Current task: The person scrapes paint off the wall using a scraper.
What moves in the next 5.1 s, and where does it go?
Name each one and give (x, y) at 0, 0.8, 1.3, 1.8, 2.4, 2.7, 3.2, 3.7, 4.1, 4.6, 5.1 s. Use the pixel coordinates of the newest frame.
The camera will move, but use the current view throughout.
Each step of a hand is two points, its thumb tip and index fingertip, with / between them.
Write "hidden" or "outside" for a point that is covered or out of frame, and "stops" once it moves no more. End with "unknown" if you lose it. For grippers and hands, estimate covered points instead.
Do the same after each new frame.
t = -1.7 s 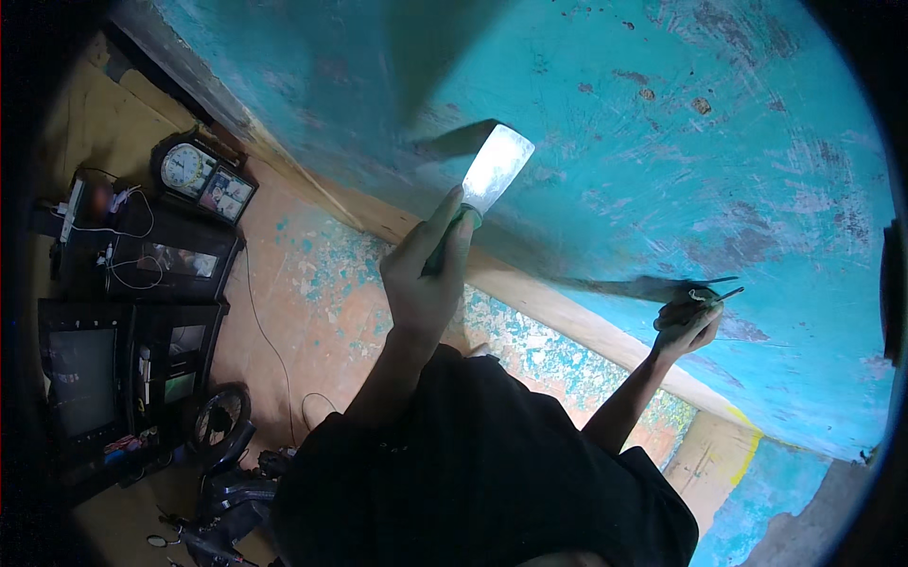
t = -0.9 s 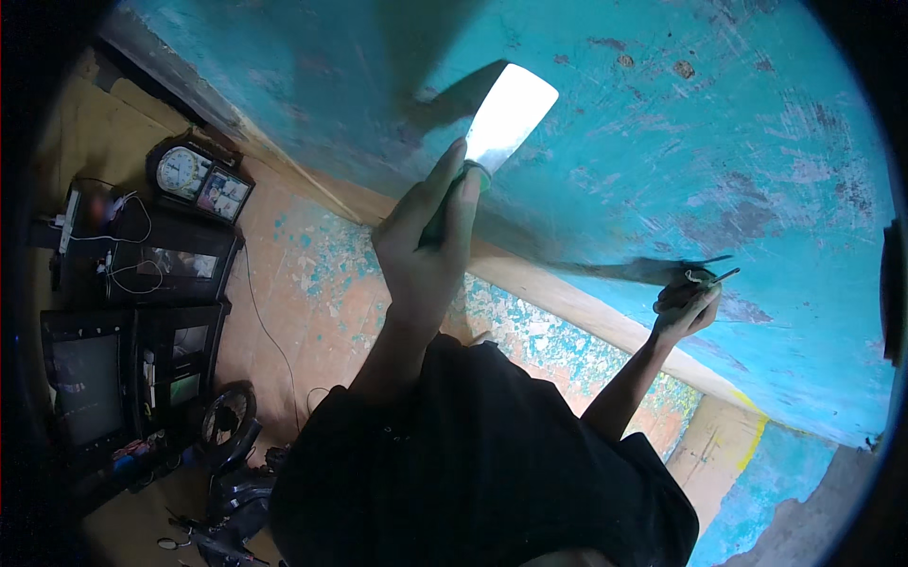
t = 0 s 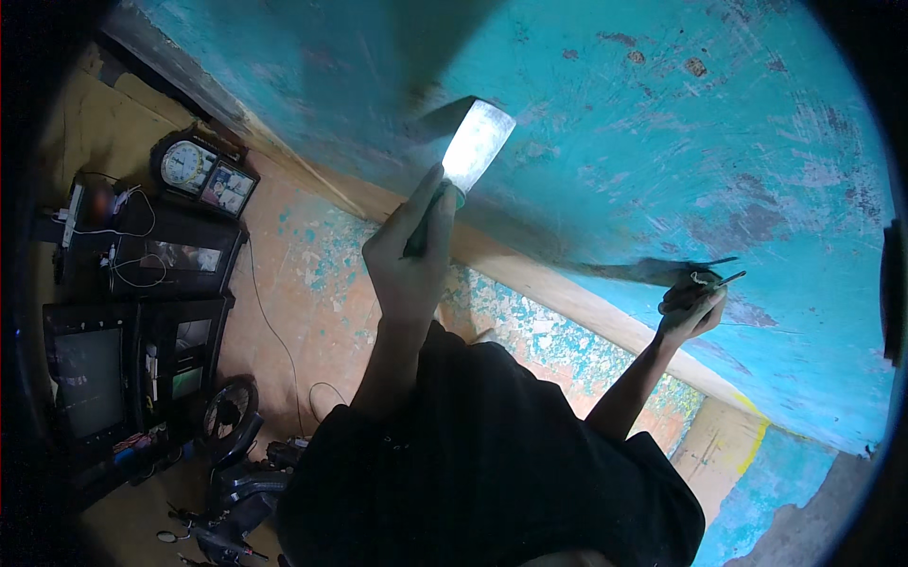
metal scraper with green handle: (455, 181) (445, 181) (449, 186) (474, 170) (466, 180) (455, 181) (451, 187) (447, 195) (447, 189) (450, 201) (457, 200)
left hand: (443, 202)/(432, 168) (434, 198)/(426, 169) (446, 196)/(440, 167) (456, 193)/(450, 162) (452, 200)/(445, 168) (445, 197)/(434, 170) (448, 203)/(433, 185) (444, 209)/(429, 188) (441, 208)/(428, 185) (444, 215)/(433, 194) (455, 213)/(445, 193)

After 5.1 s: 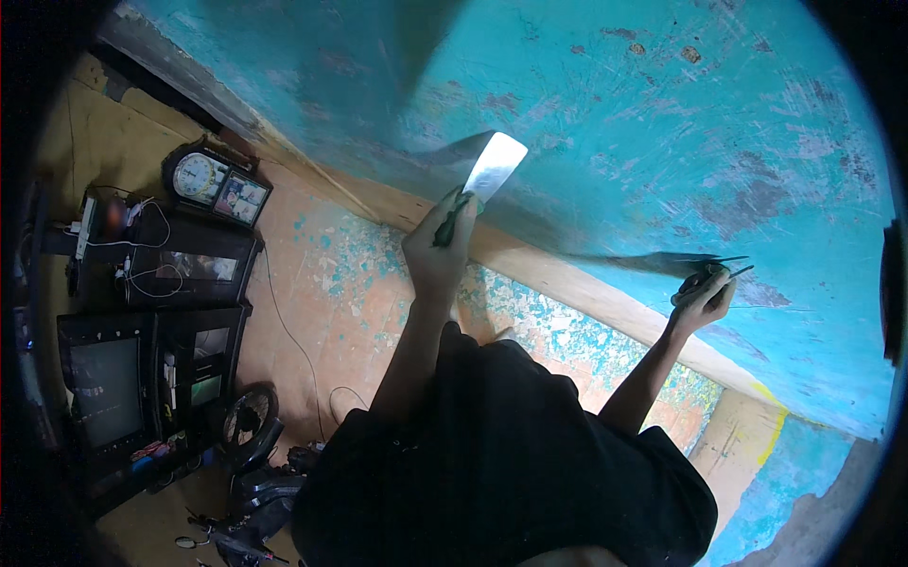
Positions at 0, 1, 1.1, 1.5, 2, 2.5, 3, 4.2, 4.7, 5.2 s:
metal scraper with green handle: (474, 194) (473, 196) (488, 187) (491, 197) (490, 199) (474, 196) (485, 163) (480, 200) (574, 217) (602, 221)
thin metal tool with dark crumpled wad: (705, 283) (704, 282) (705, 284) (703, 284) (703, 284) (701, 282) (702, 283) (698, 280) (694, 278) (687, 285)
left hand: (473, 207)/(462, 188) (468, 205)/(457, 186) (478, 201)/(465, 180) (483, 212)/(469, 190) (483, 213)/(468, 192) (469, 209)/(459, 192) (480, 184)/(460, 161) (481, 216)/(480, 210) (571, 229)/(567, 235) (599, 244)/(600, 227)
right hand: (728, 273)/(709, 269) (724, 269)/(706, 269) (725, 271)/(707, 269) (723, 272)/(706, 270) (723, 270)/(705, 269) (720, 271)/(703, 269) (723, 272)/(703, 270) (712, 273)/(693, 272) (701, 268)/(685, 270) (703, 278)/(681, 277)

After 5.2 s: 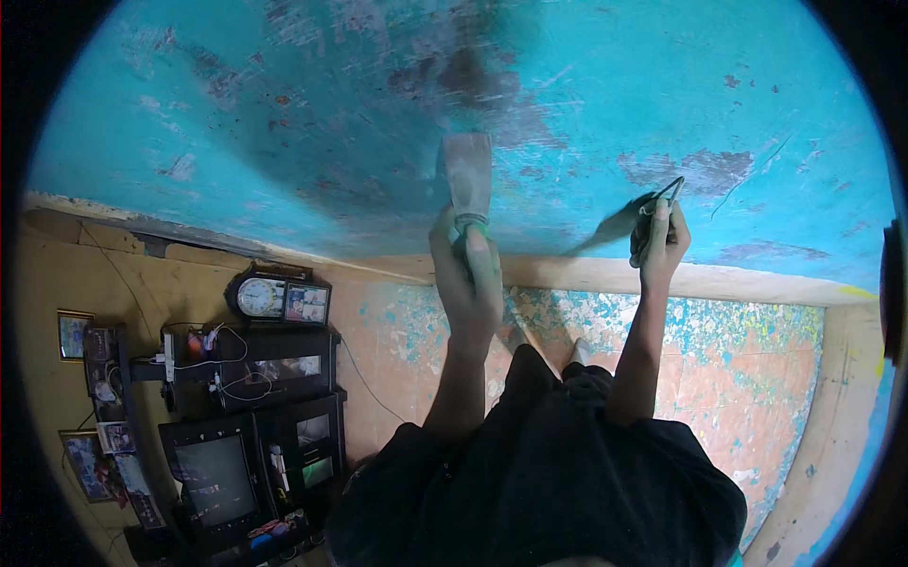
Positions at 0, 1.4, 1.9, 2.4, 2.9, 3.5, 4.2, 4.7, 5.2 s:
metal scraper with green handle: (471, 213) (462, 217) (435, 221) (459, 227) (436, 221) (438, 224) (466, 237) (422, 222) (425, 218)
left hand: (471, 235)/(481, 217) (462, 232)/(470, 207) (439, 236)/(451, 219) (459, 241)/(463, 217) (429, 236)/(443, 217) (437, 245)/(453, 222) (458, 244)/(485, 243) (418, 237)/(446, 227) (425, 236)/(446, 214)

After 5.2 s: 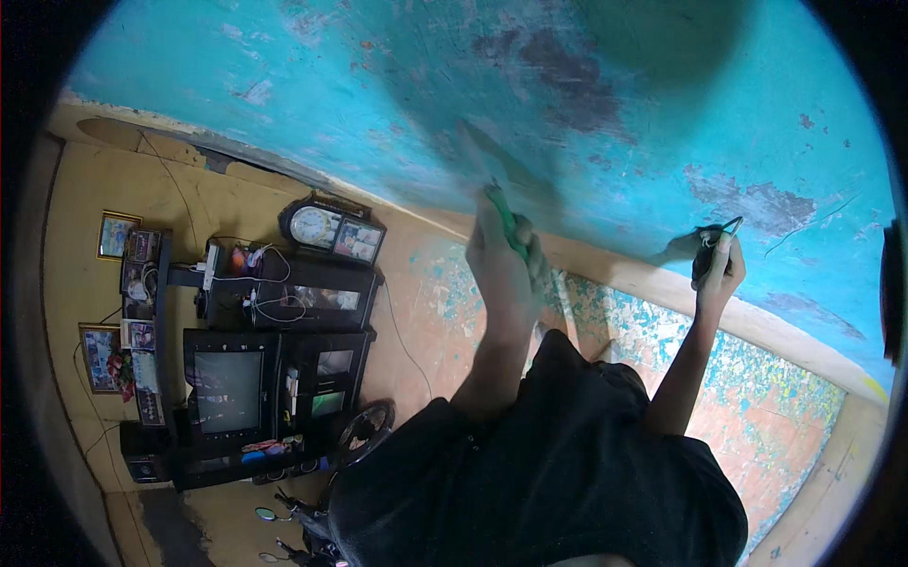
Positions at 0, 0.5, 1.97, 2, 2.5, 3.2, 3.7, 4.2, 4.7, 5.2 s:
metal scraper with green handle: (492, 186) (523, 206) (482, 199) (482, 200) (475, 198) (474, 198) (499, 187) (467, 198) (474, 196) (489, 193)
thin metal tool with dark crumpled wad: (712, 249) (710, 252) (716, 253) (716, 253) (673, 232) (650, 229) (664, 228) stops
left hand: (489, 203)/(514, 186) (517, 215)/(540, 204) (484, 214)/(500, 204) (483, 216)/(502, 206) (471, 211)/(484, 223) (470, 213)/(482, 212) (495, 206)/(505, 210) (469, 214)/(482, 211) (470, 213)/(486, 210) (483, 216)/(495, 214)
right hand: (725, 234)/(704, 236) (723, 236)/(703, 238) (734, 240)/(712, 243) (736, 239)/(712, 242) (693, 217)/(669, 215) (671, 215)/(648, 223) (680, 215)/(657, 225) (686, 221)/(656, 227) stops

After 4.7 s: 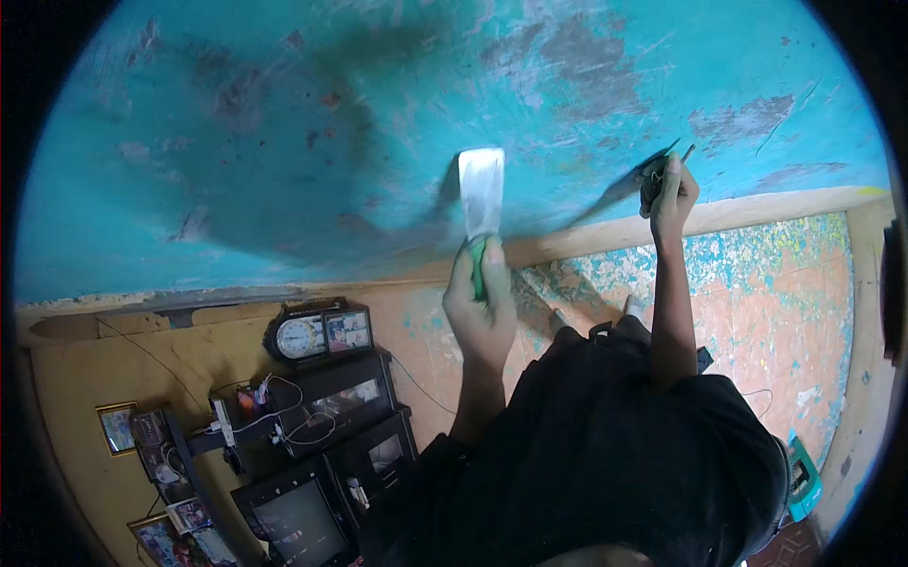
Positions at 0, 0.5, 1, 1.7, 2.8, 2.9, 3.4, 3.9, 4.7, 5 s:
metal scraper with green handle: (482, 232) (491, 222) (484, 237) (488, 224) (501, 217) (500, 232) (511, 197) (478, 230) (478, 214) (445, 255)
left hand: (489, 251)/(500, 241) (499, 248)/(506, 240) (494, 253)/(504, 251) (490, 247)/(506, 243) (497, 231)/(520, 215) (499, 241)/(522, 226) (513, 224)/(529, 218) (473, 243)/(503, 229) (472, 232)/(508, 239) (435, 271)/(462, 246)
right hand: (676, 153)/(649, 173) (673, 155)/(646, 175) (673, 156)/(646, 178) (675, 152)/(647, 173) (684, 152)/(657, 173) (678, 151)/(653, 174) (693, 146)/(662, 165) (676, 149)/(647, 169) (669, 166)/(642, 179) (675, 170)/(650, 178)

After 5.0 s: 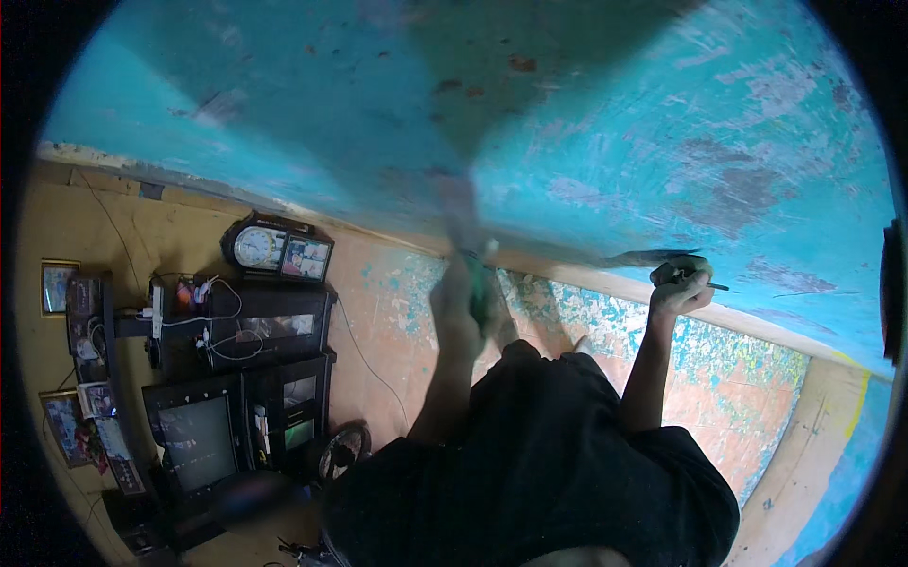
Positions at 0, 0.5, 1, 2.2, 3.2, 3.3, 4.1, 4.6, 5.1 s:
metal scraper with green handle: (467, 247) (384, 202) (369, 225) (334, 222) (309, 218) (333, 220) (343, 212) (386, 207) (439, 212)
thin metal tool with dark crumpled wad: (680, 278) (696, 279) (699, 277) (613, 246) (611, 246) (607, 246) (608, 244) (608, 243) (626, 260)
left hand: (453, 259)/(485, 244) (374, 223)/(410, 195) (367, 229)/(388, 228) (330, 230)/(344, 236) (309, 229)/(327, 235) (329, 227)/(343, 226) (328, 219)/(360, 229) (381, 217)/(407, 227) (433, 226)/(444, 231)
right hand: (707, 276)/(678, 266) (732, 281)/(697, 261) (740, 262)/(704, 261) (639, 226)/(609, 234) (635, 228)/(611, 232) (627, 226)/(605, 235) (632, 224)/(603, 233) (624, 217)/(602, 229) (655, 237)/(624, 250)

